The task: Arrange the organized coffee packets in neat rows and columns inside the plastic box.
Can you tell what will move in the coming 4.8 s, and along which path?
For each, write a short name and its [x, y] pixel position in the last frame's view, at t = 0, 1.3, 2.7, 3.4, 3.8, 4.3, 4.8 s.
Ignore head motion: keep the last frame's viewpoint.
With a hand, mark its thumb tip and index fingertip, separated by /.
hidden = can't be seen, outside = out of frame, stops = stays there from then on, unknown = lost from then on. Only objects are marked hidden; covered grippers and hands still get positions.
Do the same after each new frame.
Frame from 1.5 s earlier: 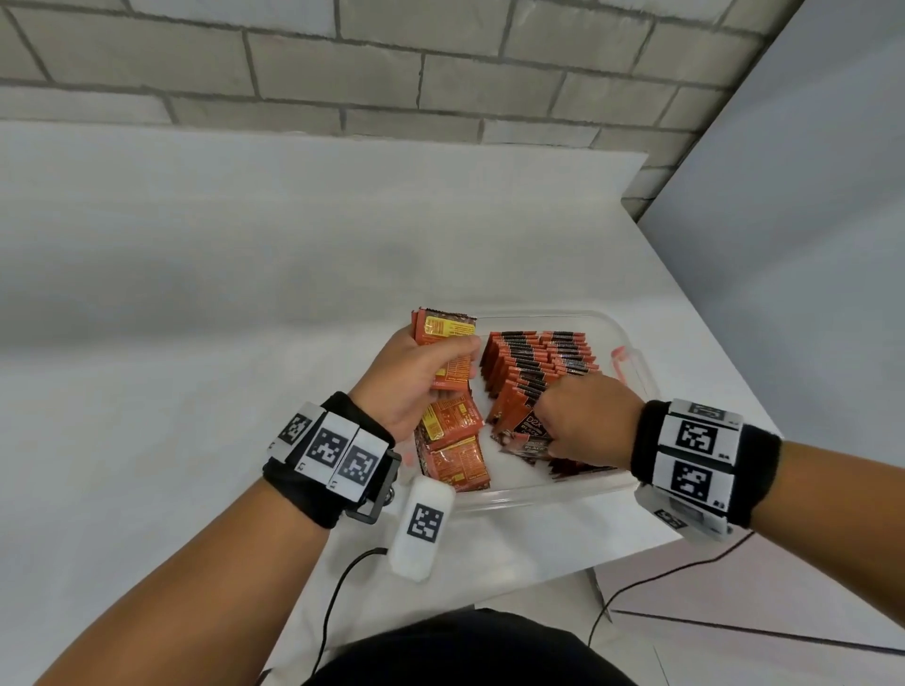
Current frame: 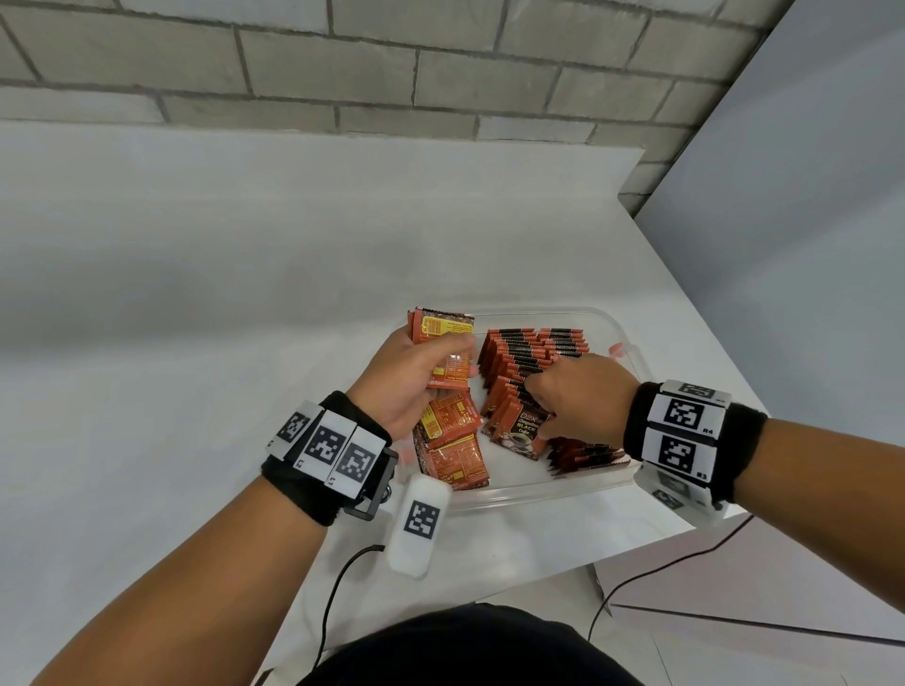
small stack of orange coffee packets: [443, 348] [476, 342] [438, 346] [459, 355] [528, 338] [539, 370] [528, 432]
orange and black coffee packet: hidden [527, 351] [522, 428] [530, 433] [530, 433] [530, 433] hidden
row of upright coffee packets: [512, 369] [512, 369] [512, 369] [512, 369] [512, 369] [512, 369] [539, 376]
left hand: [474, 334]/[475, 332] [521, 358]/[532, 337] [466, 325]/[470, 327] [470, 347]/[476, 329] [487, 304]/[500, 346] [529, 359]/[535, 343] [522, 334]/[499, 367]
right hand: [533, 424]/[551, 403] [540, 338]/[534, 300] [539, 419]/[561, 410] [524, 375]/[534, 360] [537, 347]/[558, 348] [556, 345]/[548, 311] [542, 429]/[540, 432]

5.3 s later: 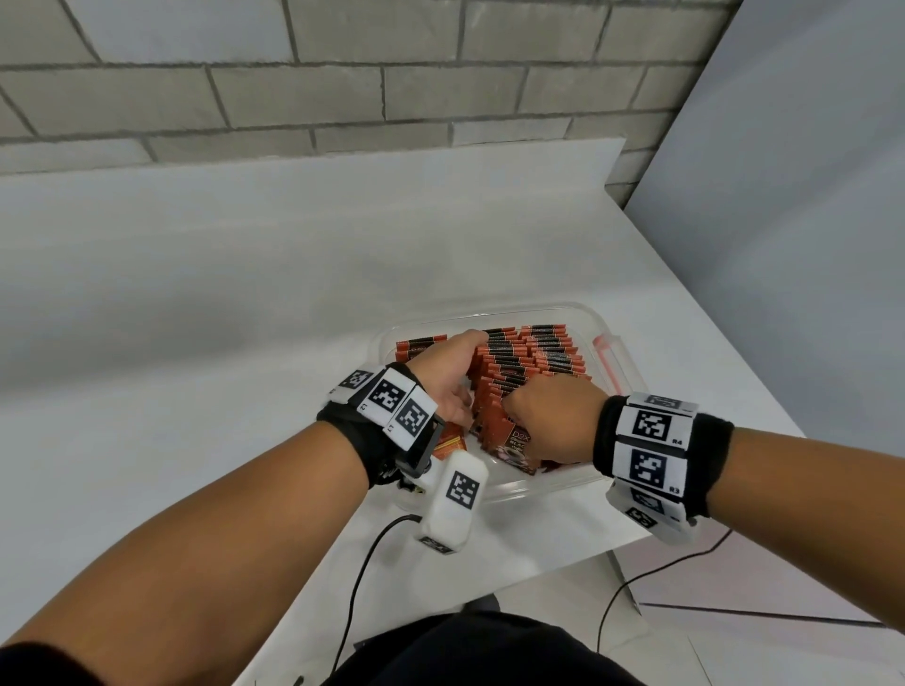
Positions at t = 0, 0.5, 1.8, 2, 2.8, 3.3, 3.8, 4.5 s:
left hand: [498, 347]/[494, 376] [498, 352]/[497, 375] [503, 353]/[505, 393] [499, 354]/[503, 396] [502, 359]/[486, 402] [502, 363]/[507, 406] [500, 354]/[509, 393] [499, 350]/[493, 395]
right hand: [532, 435]/[533, 425] [527, 417]/[527, 417] [512, 443]/[528, 461] [518, 442]/[538, 457] [517, 446]/[535, 453] [550, 374]/[536, 368] [545, 389]/[531, 383] [547, 393]/[525, 377]

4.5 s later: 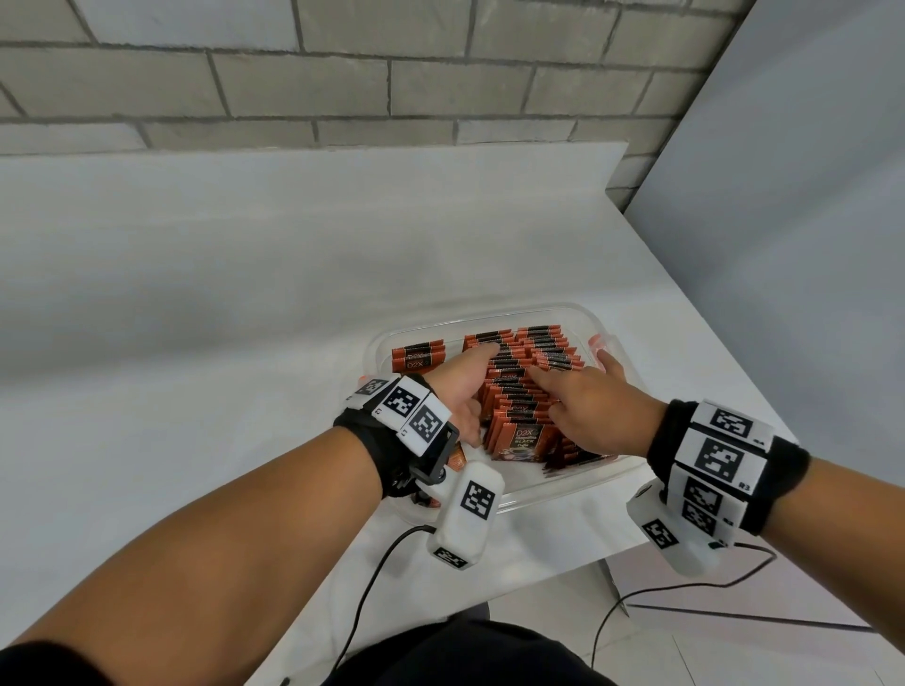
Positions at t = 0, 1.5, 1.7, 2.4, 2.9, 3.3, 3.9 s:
left hand: [505, 353]/[495, 397] [484, 339]/[502, 370] [483, 329]/[488, 368] [472, 318]/[488, 351] [472, 307]/[478, 347] stops
right hand: [552, 397]/[529, 380] [539, 374]/[513, 329] [538, 372]/[514, 326] [531, 366]/[510, 320] [528, 364]/[506, 318] [533, 365]/[511, 320] [530, 362]/[519, 315]

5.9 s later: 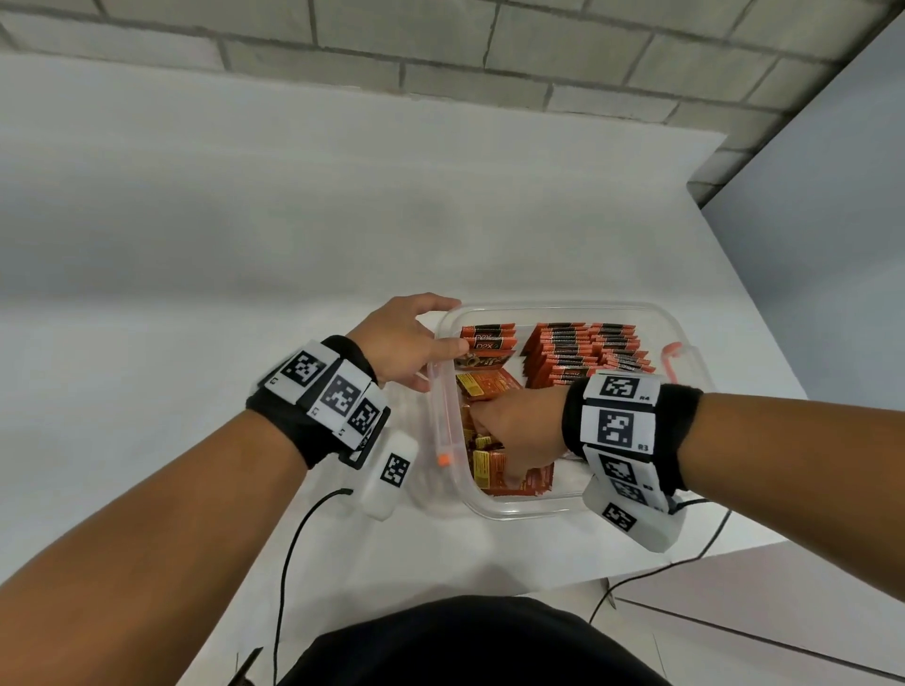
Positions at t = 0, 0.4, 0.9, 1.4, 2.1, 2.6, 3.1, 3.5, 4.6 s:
thick stack of orange coffee packets: [503, 446] [525, 425] [612, 368] [627, 367] [638, 357] [640, 374] [664, 364] [636, 363] [635, 368]
left hand: [470, 341]/[461, 301] [469, 315]/[446, 287] [643, 340]/[654, 351] [625, 385]/[647, 349] [633, 383]/[633, 368] [612, 349]/[631, 356] [651, 315]/[660, 353] [675, 341]/[687, 343] [631, 278]/[695, 326]
right hand: [505, 483]/[476, 425] [516, 435]/[494, 388] [605, 356]/[593, 313] [647, 370]/[648, 316] [674, 370]/[665, 341] [678, 380]/[671, 348] [683, 364]/[673, 328] [635, 359]/[618, 321] [579, 427]/[661, 262]

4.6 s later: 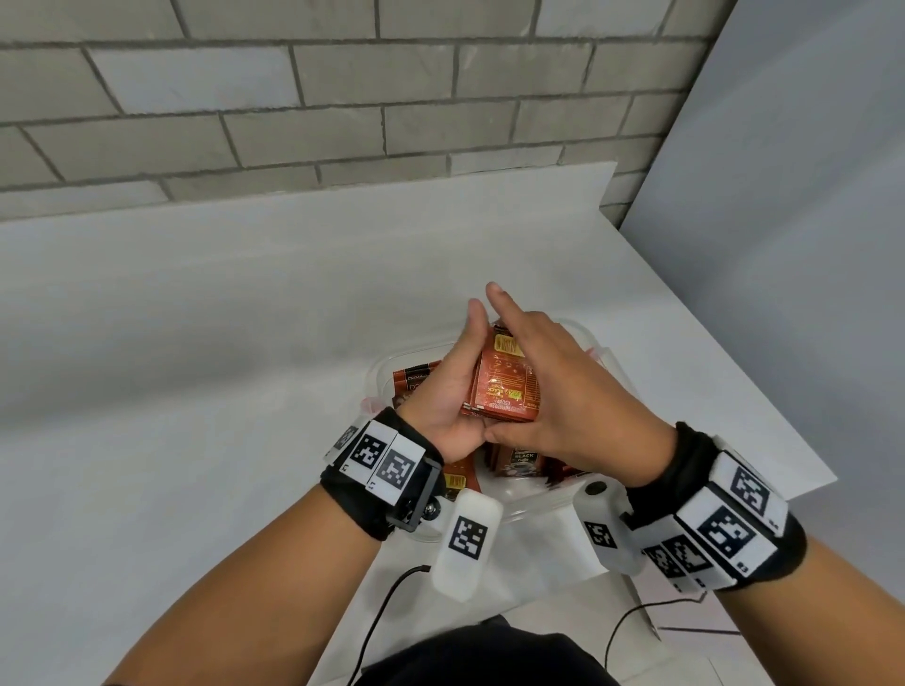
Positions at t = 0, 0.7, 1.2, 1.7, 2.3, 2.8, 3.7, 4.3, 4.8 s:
thick stack of orange coffee packets: [505, 375] [504, 375] [488, 375] [477, 362] [432, 355] [440, 357] [470, 374] [459, 363] [455, 358]
orange and black coffee packet: hidden hidden [537, 349] [518, 368] [509, 455] stops
orange and black coffee packet: hidden hidden hidden hidden hidden hidden hidden [502, 372] [508, 391]
left hand: [486, 302]/[553, 330] [521, 377]/[532, 366] [499, 336]/[523, 325] [515, 366]/[519, 340] [450, 334]/[461, 333] [457, 335]/[468, 330] [492, 369]/[503, 351] [493, 367]/[503, 343] [485, 344]/[492, 335]
right hand: [478, 438]/[492, 285] [496, 381]/[512, 285] [545, 361]/[554, 359] [534, 362]/[524, 331] [527, 449]/[529, 454] [531, 443]/[536, 443] [517, 371]/[517, 343] [505, 414]/[513, 399] [529, 377]/[520, 358]

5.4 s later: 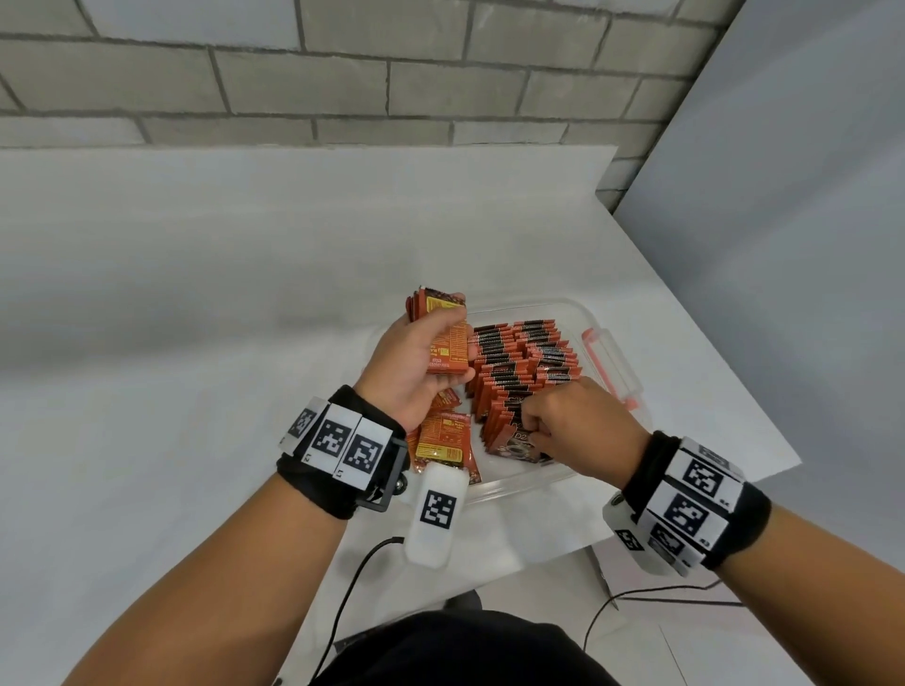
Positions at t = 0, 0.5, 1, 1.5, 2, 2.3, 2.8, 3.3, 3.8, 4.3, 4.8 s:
thick stack of orange coffee packets: [441, 331] [446, 331] [473, 349] [483, 361] [470, 355] [462, 352] [438, 358] [441, 362] [442, 364] [451, 369] [450, 366]
orange and black coffee packet: hidden hidden hidden [539, 362] [523, 364] [530, 388] [517, 442] stops
left hand: [465, 308]/[469, 315] [469, 307]/[474, 314] [487, 340]/[499, 331] [531, 347]/[538, 344] [514, 364]/[520, 328] [506, 347]/[504, 323] [470, 340]/[471, 333] [476, 345]/[478, 343] [475, 346]/[480, 348] [465, 342]/[477, 344] [490, 336]/[504, 346]
right hand: [536, 424]/[537, 435] [531, 422]/[528, 426] [534, 399]/[538, 388] [539, 354]/[550, 340] [537, 366]/[535, 335] [538, 370]/[534, 354] [537, 444]/[543, 442] [532, 438]/[537, 433] [534, 434]/[540, 425] [523, 439]/[544, 421] [514, 357]/[520, 342]

